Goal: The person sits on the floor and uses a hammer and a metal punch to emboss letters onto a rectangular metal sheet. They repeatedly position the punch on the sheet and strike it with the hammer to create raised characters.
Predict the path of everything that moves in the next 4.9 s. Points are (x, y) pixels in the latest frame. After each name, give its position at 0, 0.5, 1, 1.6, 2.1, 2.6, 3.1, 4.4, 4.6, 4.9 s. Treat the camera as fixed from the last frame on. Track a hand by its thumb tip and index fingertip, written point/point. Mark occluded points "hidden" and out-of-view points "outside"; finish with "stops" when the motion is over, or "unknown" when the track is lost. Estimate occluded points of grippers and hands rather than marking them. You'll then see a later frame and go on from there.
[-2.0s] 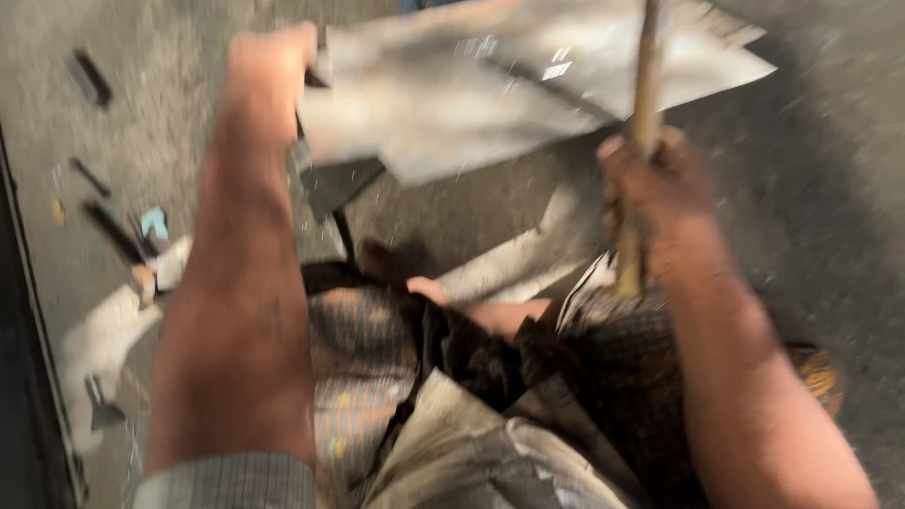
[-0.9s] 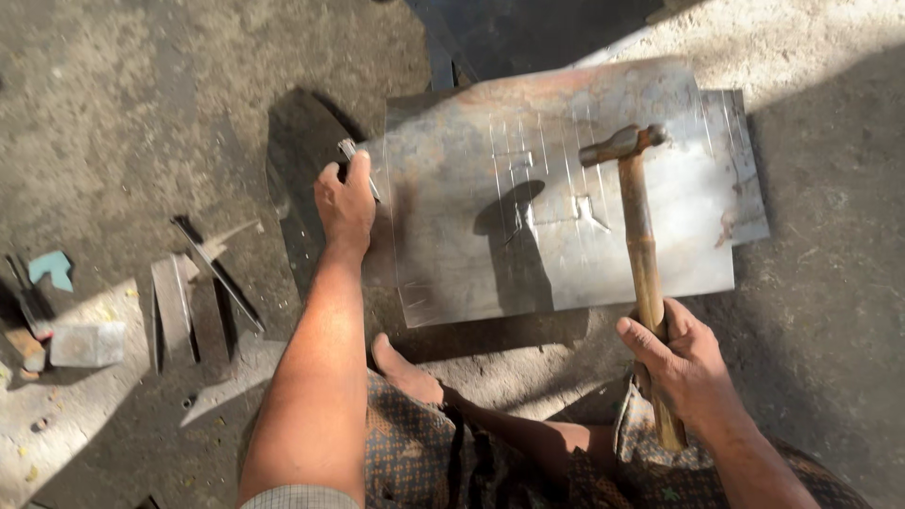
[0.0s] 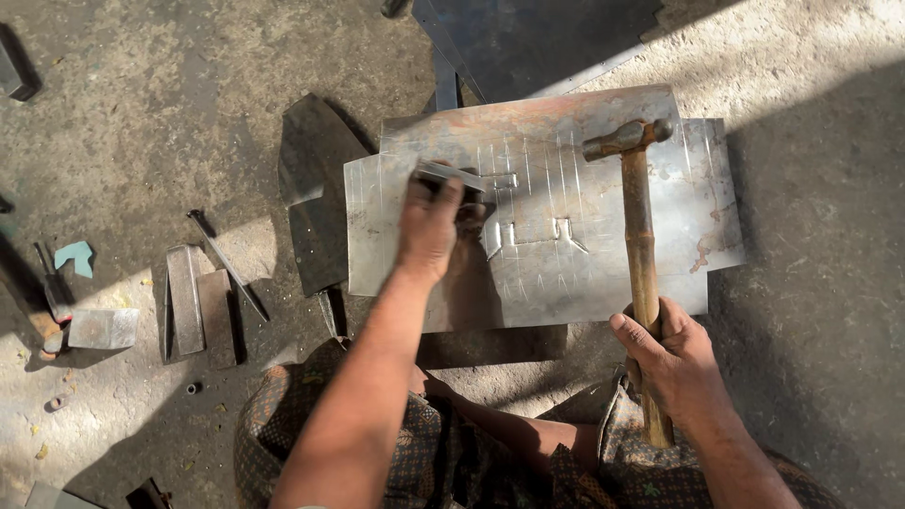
ball-peen hammer with wooden handle: (641, 243) (632, 248) (620, 251) (873, 271) (690, 249) (671, 269) (731, 182) (643, 265) stops
embossed silver metal sheet: (544, 209) (544, 209) (544, 209) (544, 209) (544, 209) (544, 209) (544, 209) (528, 218) stops
short steel punch: (450, 177) (473, 187) (473, 185) (493, 189) (472, 189) (480, 187) (496, 184) (343, 206) (346, 214) (350, 201)
left hand: (454, 180)/(450, 168) (485, 194)/(478, 182) (486, 192)/(477, 181) (497, 204)/(489, 185) (486, 195)/(475, 181) (493, 194)/(484, 181) (499, 197)/(490, 179) (347, 196)/(353, 210) (353, 204)/(350, 219) (377, 196)/(356, 204)
right hand: (615, 318)/(627, 332) (615, 325)/(629, 337) (611, 324)/(631, 339) (732, 282)/(726, 274) (699, 335)/(722, 341) (676, 349)/(702, 356) (659, 294)/(665, 303) (632, 342)/(660, 351) stops

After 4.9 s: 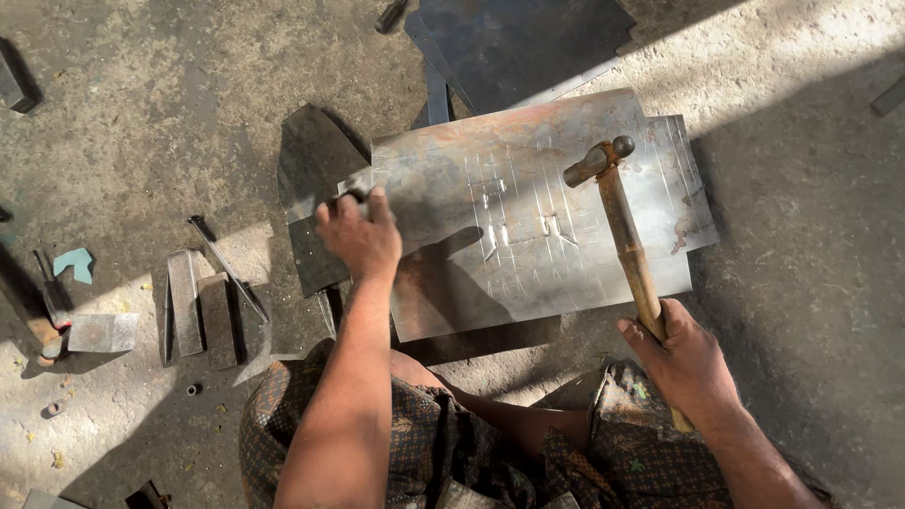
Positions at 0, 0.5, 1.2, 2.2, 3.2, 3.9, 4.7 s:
ball-peen hammer with wooden handle: (631, 254) (628, 258) (624, 255) (783, 133) (788, 111) (658, 236) (593, 238)
short steel punch: (353, 195) (465, 198) (471, 191) (470, 188) (477, 197) (465, 197) (485, 218)
left hand: (379, 190)/(359, 199) (483, 206)/(473, 192) (487, 198)/(473, 188) (485, 197)/(470, 190) (490, 207)/(475, 195) (480, 202)/(473, 197) (489, 222)/(478, 209)
right hand: (622, 325)/(645, 335) (620, 331)/(643, 337) (628, 326)/(647, 337) (708, 203)/(736, 210) (714, 238)/(723, 234) (670, 312)/(703, 325) (632, 287)/(648, 270)

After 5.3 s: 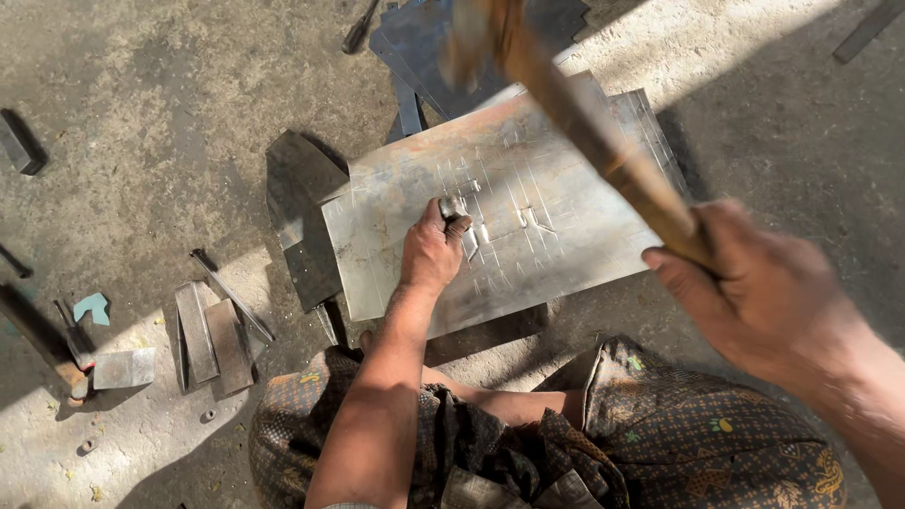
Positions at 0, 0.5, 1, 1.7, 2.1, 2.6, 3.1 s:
ball-peen hammer with wooden handle: (615, 164) (571, 237) (826, 250) (793, 270) stops
embossed silver metal sheet: (506, 209) (506, 209) (506, 209) (501, 222) (481, 219) (483, 205) (494, 157)
short steel punch: (454, 211) (475, 219) (396, 206) (506, 343) (432, 299) (393, 249) (385, 148)
left hand: (470, 216)/(453, 209) (467, 224)/(464, 211) (405, 213)/(397, 204) (529, 336)/(522, 352) (450, 288)/(443, 297) (400, 251)/(391, 234) (387, 148)/(384, 128)
right hand: (659, 263)/(689, 260) (621, 292)/(643, 294) (815, 319)/(840, 321) (665, 214)/(730, 159) (643, 312)/(659, 292) (604, 254)/(638, 217) (558, 243)/(560, 238)

